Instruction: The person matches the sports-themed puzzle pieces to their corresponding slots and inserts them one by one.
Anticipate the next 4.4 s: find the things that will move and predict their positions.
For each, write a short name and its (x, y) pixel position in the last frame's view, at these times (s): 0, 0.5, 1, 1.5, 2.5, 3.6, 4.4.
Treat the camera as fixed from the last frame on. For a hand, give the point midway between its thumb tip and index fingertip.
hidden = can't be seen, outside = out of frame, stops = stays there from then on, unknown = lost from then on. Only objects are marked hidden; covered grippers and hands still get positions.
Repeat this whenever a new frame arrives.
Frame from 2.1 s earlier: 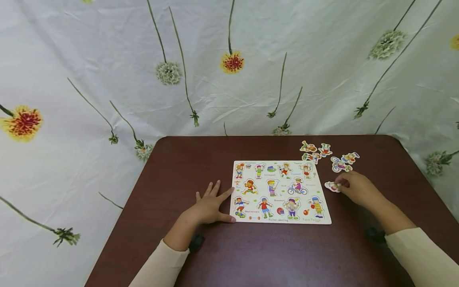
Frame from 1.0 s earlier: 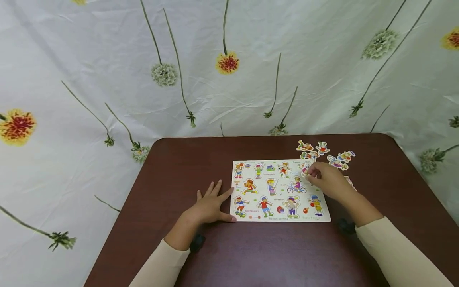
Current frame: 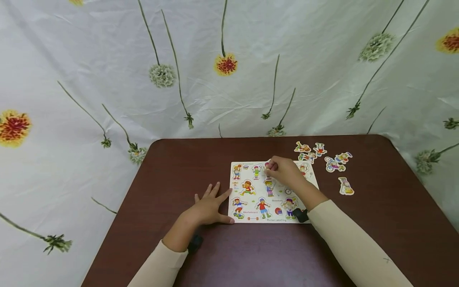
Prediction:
pink and green child puzzle piece: (270, 167) (257, 168) stops
right hand: (258, 170) (249, 169) (246, 170) (247, 171) (265, 148) (299, 150) (301, 157)

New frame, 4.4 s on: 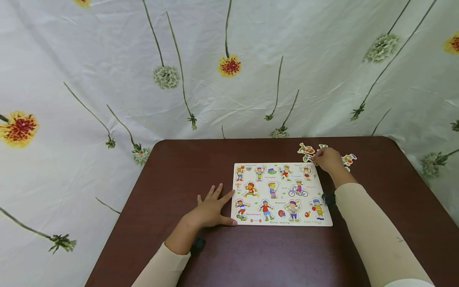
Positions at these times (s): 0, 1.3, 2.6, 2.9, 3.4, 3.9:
skateboarder puzzle piece: (311, 159) (289, 164) (249, 198) (244, 204) (242, 209) (241, 210)
right hand: (305, 158) (280, 162) (239, 195) (235, 201) (231, 207) (232, 207)

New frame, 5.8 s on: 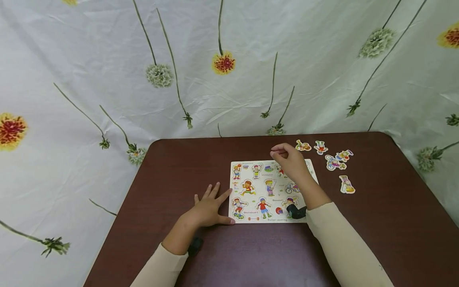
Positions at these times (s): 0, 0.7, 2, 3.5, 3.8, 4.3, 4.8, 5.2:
orange runner puzzle piece: (303, 146) (303, 146) (301, 147) (285, 151) (276, 156) (264, 167) (251, 180) (248, 186)
right hand: (263, 151) (288, 137) (293, 148) (277, 150) (268, 155) (255, 166) (245, 178) (240, 185)

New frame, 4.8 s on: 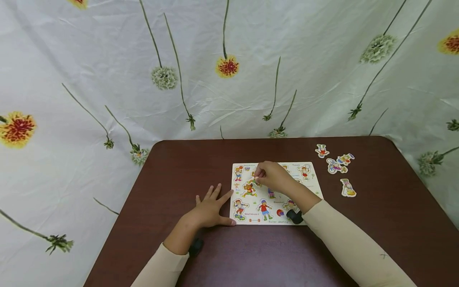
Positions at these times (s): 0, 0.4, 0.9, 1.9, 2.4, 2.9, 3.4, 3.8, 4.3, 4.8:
right hand: (246, 179) (242, 186) (240, 189) (239, 188) (242, 175) (255, 168) (275, 163) (293, 160) (312, 162) (331, 168)

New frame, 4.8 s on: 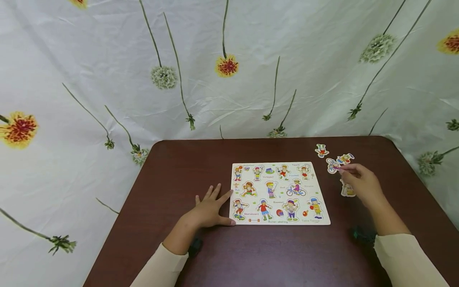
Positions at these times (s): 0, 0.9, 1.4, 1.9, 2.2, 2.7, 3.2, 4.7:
yellow and purple golfer puzzle piece: (347, 189) (347, 189) (339, 188) (326, 185) (316, 183) (296, 186) (282, 188) (272, 189)
right hand: (330, 168) (337, 188) (332, 187) (317, 186) (306, 184) (289, 186) (274, 188) (262, 190)

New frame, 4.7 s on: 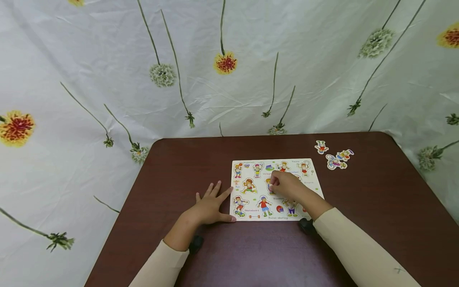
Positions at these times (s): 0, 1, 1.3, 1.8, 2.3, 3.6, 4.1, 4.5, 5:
right hand: (261, 187) (261, 186) (261, 186) (263, 177) (276, 160) (309, 144) (311, 149) stops

